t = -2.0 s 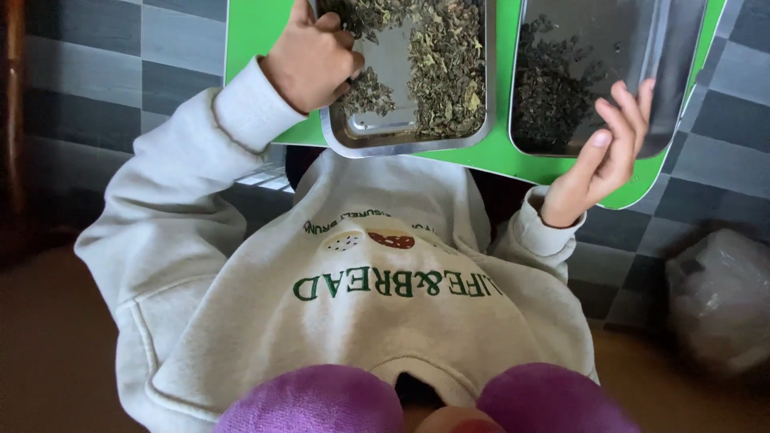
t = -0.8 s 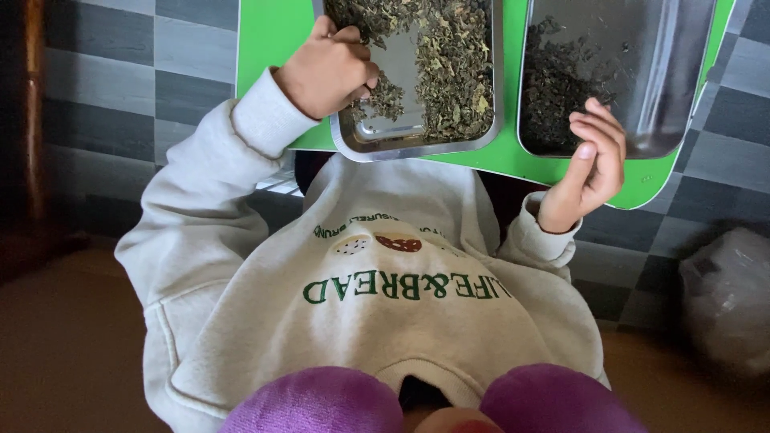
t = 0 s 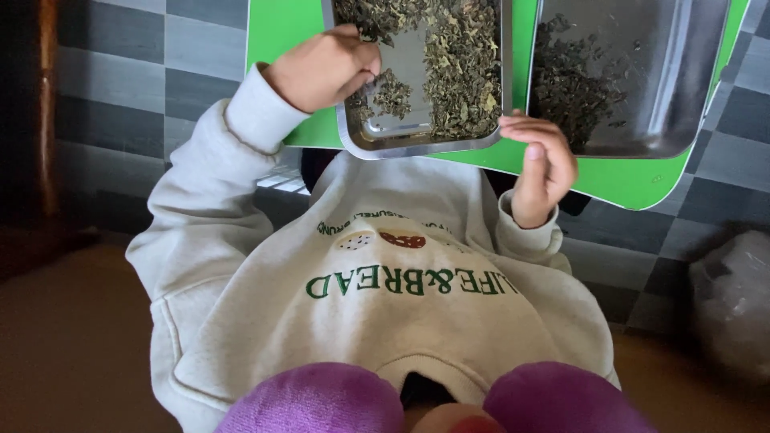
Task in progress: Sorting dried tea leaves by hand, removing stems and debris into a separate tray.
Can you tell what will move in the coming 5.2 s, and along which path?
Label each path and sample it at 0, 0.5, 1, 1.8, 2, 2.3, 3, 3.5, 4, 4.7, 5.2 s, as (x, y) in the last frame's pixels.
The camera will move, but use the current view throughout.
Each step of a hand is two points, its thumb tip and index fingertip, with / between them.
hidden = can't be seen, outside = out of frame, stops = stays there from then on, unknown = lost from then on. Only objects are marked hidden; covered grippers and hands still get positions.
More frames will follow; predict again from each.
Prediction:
left hand: (369, 75)/(371, 73) (409, 137)/(408, 132) (368, 81)/(371, 67) (370, 82)/(376, 80) (370, 84)/(372, 80) (371, 83)/(377, 78) (389, 86)/(389, 81) (422, 189)/(409, 176) (356, 102)/(332, 80) (383, 115)/(384, 105) (373, 84)/(368, 87)
right hand: (535, 142)/(509, 134) (432, 104)/(397, 109) (660, 138)/(652, 111) (588, 126)/(573, 105) (580, 133)/(565, 115) (557, 138)/(542, 123) (542, 141)/(521, 130) (440, 146)/(410, 147) (627, 153)/(633, 136) (569, 101)/(561, 78) (420, 118)/(428, 112)

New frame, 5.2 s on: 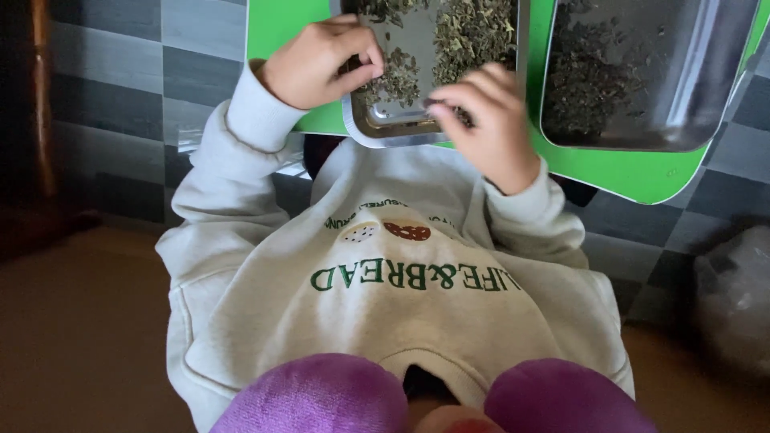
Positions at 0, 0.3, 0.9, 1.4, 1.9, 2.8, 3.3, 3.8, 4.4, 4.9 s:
pinch of dark tea stems and debris: hidden hidden hidden hidden hidden (464, 112) (451, 128) hidden hidden hidden
left hand: (383, 66)/(377, 70) (376, 75)/(367, 69) (356, 78)/(354, 75) (366, 69)/(352, 72) (392, 94)/(394, 96) (418, 100)/(412, 101) (462, 118)/(471, 121) (357, 38)/(374, 45) (366, 60)/(372, 61) (378, 59)/(384, 59)
right hand: (431, 104)/(441, 98) (392, 99)/(406, 95) (412, 86)/(413, 88) (469, 85)/(468, 77) (499, 79)/(488, 84) (498, 91)/(472, 77) (473, 93)/(446, 85) (681, 99)/(741, 69) (635, 99)/(634, 78) (454, 80)/(437, 60)

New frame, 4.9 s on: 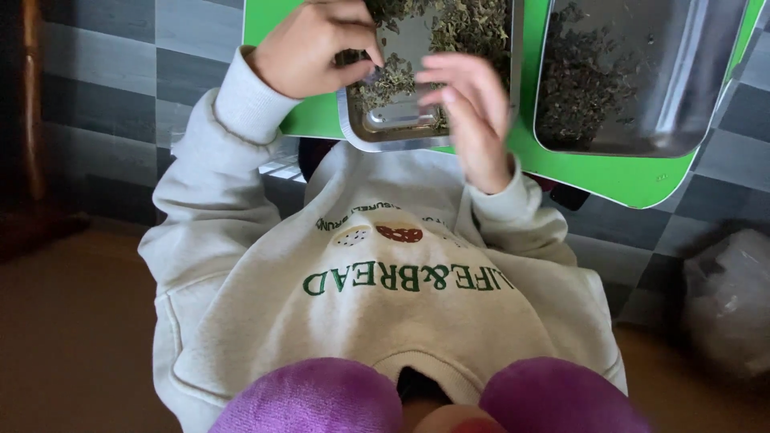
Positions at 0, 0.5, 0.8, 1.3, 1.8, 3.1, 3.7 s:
left hand: (375, 65)/(381, 65) (420, 96)/(425, 100) (375, 61)/(386, 51) (352, 48)/(370, 52) (363, 66)/(380, 60) (384, 62)/(368, 56) (379, 85)/(376, 75)
right hand: (450, 86)/(433, 66) (442, 70)/(423, 76) (566, 96)/(560, 86) (635, 88)/(627, 64) (629, 107)/(613, 92) (437, 89)/(435, 77) (410, 85)/(412, 82)

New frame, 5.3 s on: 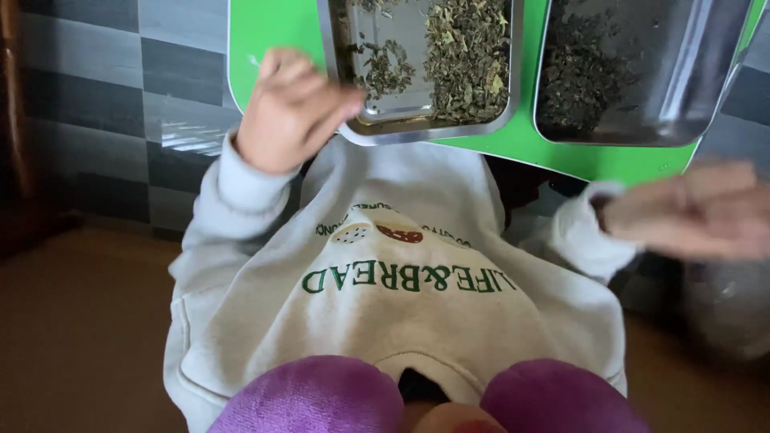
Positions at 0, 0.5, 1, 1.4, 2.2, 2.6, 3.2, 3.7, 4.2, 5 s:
left hand: (364, 110)/(360, 101) (376, 75)/(386, 75) (386, 80)/(376, 75) (373, 105)/(369, 103) (334, 36)/(335, 29) (348, 42)/(339, 35) (400, 105)/(381, 101) (392, 116)/(388, 108) (359, 79)/(360, 77) (341, 62)/(339, 57)
right hand: (749, 240)/(704, 210) (638, 145)/(643, 89) (626, 143)/(608, 108) (470, 131)/(446, 115) (590, 139)/(593, 107) (679, 145)/(699, 64) (562, 145)/(518, 124) (481, 108)/(437, 103) (650, 113)/(664, 82) (346, 150)/(366, 63)

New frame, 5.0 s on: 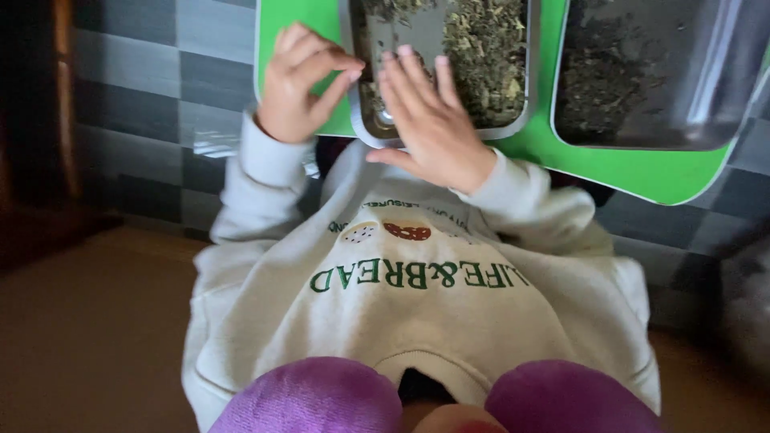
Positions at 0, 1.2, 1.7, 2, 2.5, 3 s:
small pile of dried tea leaves: (407, 75) (433, 66) hidden hidden hidden hidden
left hand: (361, 72)/(359, 68) (360, 86)/(361, 84) (327, 95)/(330, 74) (360, 101)/(360, 87) (364, 103)/(376, 102) (363, 100)/(376, 102)
right hand: (365, 156)/(386, 72) (392, 162)/(416, 103) (646, 32)/outside (376, 152)/(403, 61) (387, 126)/(430, 36) (393, 170)/(401, 110)

